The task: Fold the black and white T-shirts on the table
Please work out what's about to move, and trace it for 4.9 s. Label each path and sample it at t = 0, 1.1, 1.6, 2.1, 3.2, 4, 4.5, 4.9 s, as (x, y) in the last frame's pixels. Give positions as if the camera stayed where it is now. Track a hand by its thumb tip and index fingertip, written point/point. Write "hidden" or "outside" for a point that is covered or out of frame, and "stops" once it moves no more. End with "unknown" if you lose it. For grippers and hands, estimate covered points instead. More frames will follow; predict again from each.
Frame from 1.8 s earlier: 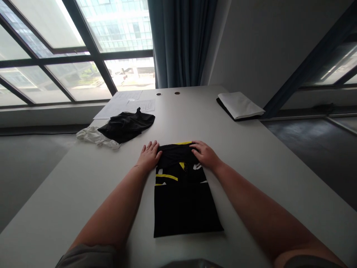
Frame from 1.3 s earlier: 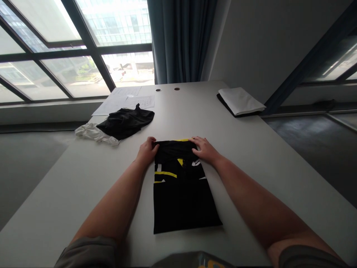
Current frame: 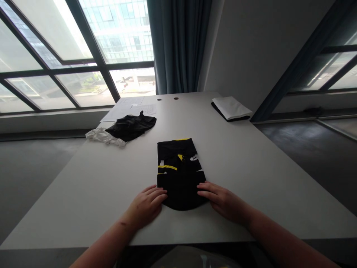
black T-shirt with yellow and white print: (180, 173) (183, 171) (183, 166) (182, 170) (201, 144) (222, 117) (230, 106) (231, 106)
left hand: (158, 202)/(168, 198) (161, 158)/(162, 164) (164, 155)/(168, 152) (169, 152)/(168, 152) (177, 151)/(176, 153) (188, 159)/(192, 152) (187, 150)/(188, 142) (140, 130)/(131, 123)
right hand: (213, 197)/(196, 193) (197, 152)/(196, 157) (197, 151)/(194, 149) (193, 151)/(193, 151) (206, 134)/(195, 131) unknown

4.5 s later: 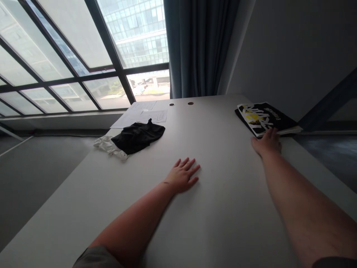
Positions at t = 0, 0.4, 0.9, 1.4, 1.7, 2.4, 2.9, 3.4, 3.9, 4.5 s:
black Nike T-shirt: (139, 136) (139, 135) (138, 138) (175, 165) (173, 169) (180, 185) (180, 191) (172, 184) (173, 188) (176, 208)
left hand: (197, 177)/(199, 165) (144, 142)/(136, 134) (146, 143)/(149, 140) (170, 192)/(175, 181) (154, 174)/(157, 170) (148, 180)/(149, 175) (159, 196)/(160, 195) (150, 177)/(148, 168) (160, 191)/(160, 192) (166, 198)/(172, 194)
right hand: (255, 134)/(273, 130) (236, 174)/(235, 164) (218, 194)/(212, 185) (204, 203)/(199, 182) (216, 199)/(212, 199) (236, 189)/(234, 187) (235, 203)/(232, 199) (231, 198)/(224, 195) (245, 189)/(239, 187) (245, 185)/(234, 176)

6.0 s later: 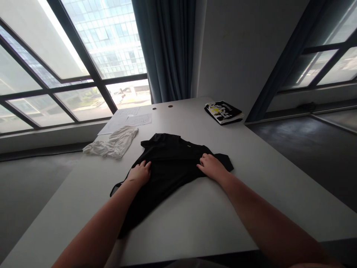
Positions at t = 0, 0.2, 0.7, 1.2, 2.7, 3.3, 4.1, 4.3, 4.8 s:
black Nike T-shirt: (165, 170) (164, 184) (176, 192) (176, 185) (181, 176) (180, 174) (181, 183) (182, 184) (182, 180)
left hand: (149, 171)/(150, 163) (152, 178)/(148, 178) (165, 157)/(163, 150) (148, 151)/(142, 148) (149, 144)/(143, 143) (150, 144)/(145, 139) (154, 154)/(152, 147) (159, 152)/(155, 146) (167, 143)/(164, 138)
right hand: (199, 165)/(202, 167) (209, 156)/(210, 157) (190, 164)/(191, 156) (212, 147)/(214, 145) (198, 142)/(199, 136) (210, 137)/(214, 133) (209, 151)/(210, 143) (206, 146)/(208, 142) (188, 140)/(188, 135)

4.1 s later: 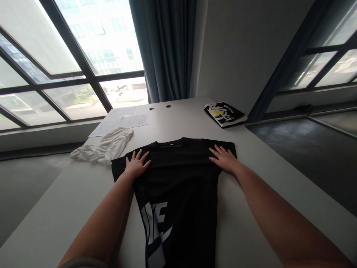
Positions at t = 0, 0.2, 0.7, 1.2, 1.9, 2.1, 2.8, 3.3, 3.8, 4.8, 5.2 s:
black Nike T-shirt: (178, 194) (180, 195) (180, 190) (178, 186) (178, 198) (176, 201) (184, 212) (178, 183) (177, 192) (181, 204) (182, 193)
left hand: (150, 161)/(147, 153) (155, 159)/(151, 152) (164, 149)/(160, 142) (164, 204)/(170, 188) (148, 265)/(154, 247) (134, 256)/(140, 252) outside/(147, 259) (141, 224)/(148, 216) (138, 267)/(145, 248) outside (156, 182)/(156, 171)
right hand: (210, 157)/(210, 148) (206, 153)/(208, 148) (186, 145)/(187, 138) (193, 191)/(186, 180) (200, 220)/(196, 219) (232, 230)/(227, 234) (222, 230)/(210, 211) (201, 196)/(194, 180) (242, 245)/(245, 246) (202, 207)/(197, 188) (199, 162)/(201, 152)

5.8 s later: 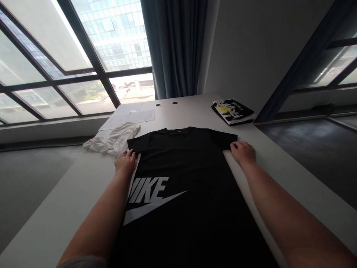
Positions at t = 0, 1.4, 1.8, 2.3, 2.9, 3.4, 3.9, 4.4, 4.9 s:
left hand: (134, 153)/(133, 150) (162, 144)/(159, 138) (163, 144)/(158, 138) (163, 144)/(158, 138) (162, 144)/(158, 138) (165, 143)/(160, 138) (175, 134)/(171, 129) (173, 134)/(168, 130) (155, 184)/(154, 169)
right hand: (232, 145)/(232, 145) (231, 145)/(232, 140) (233, 138)/(231, 132) (204, 145)/(200, 135) (200, 147)/(200, 147) (202, 142)/(201, 136) (204, 138)/(204, 132) (205, 138)/(203, 132) (201, 142)/(198, 135)

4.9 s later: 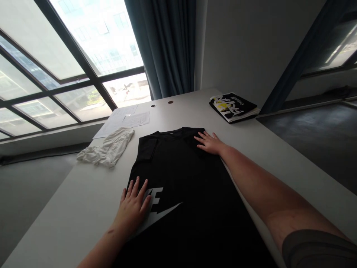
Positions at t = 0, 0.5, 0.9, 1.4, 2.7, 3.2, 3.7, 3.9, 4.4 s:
black Nike T-shirt: (181, 188) (181, 188) (181, 191) (183, 187) (188, 185) (183, 182) (184, 183) (184, 184) (179, 185)
left hand: (148, 197)/(147, 180) (138, 214)/(138, 196) (117, 235)/(115, 222) (109, 245)/(111, 239) outside/(151, 256) (151, 247)/(159, 221) (212, 231)/(213, 211) (235, 239)/(243, 230) (220, 256)/(220, 250)
right hand: (197, 145)/(194, 137) (206, 178)/(198, 170) (213, 203)/(205, 191) (143, 152)/(145, 152) (165, 138)/(168, 135) (165, 135)/(166, 131) (200, 132)/(199, 129) (200, 131)/(199, 128) (193, 122)/(191, 120)

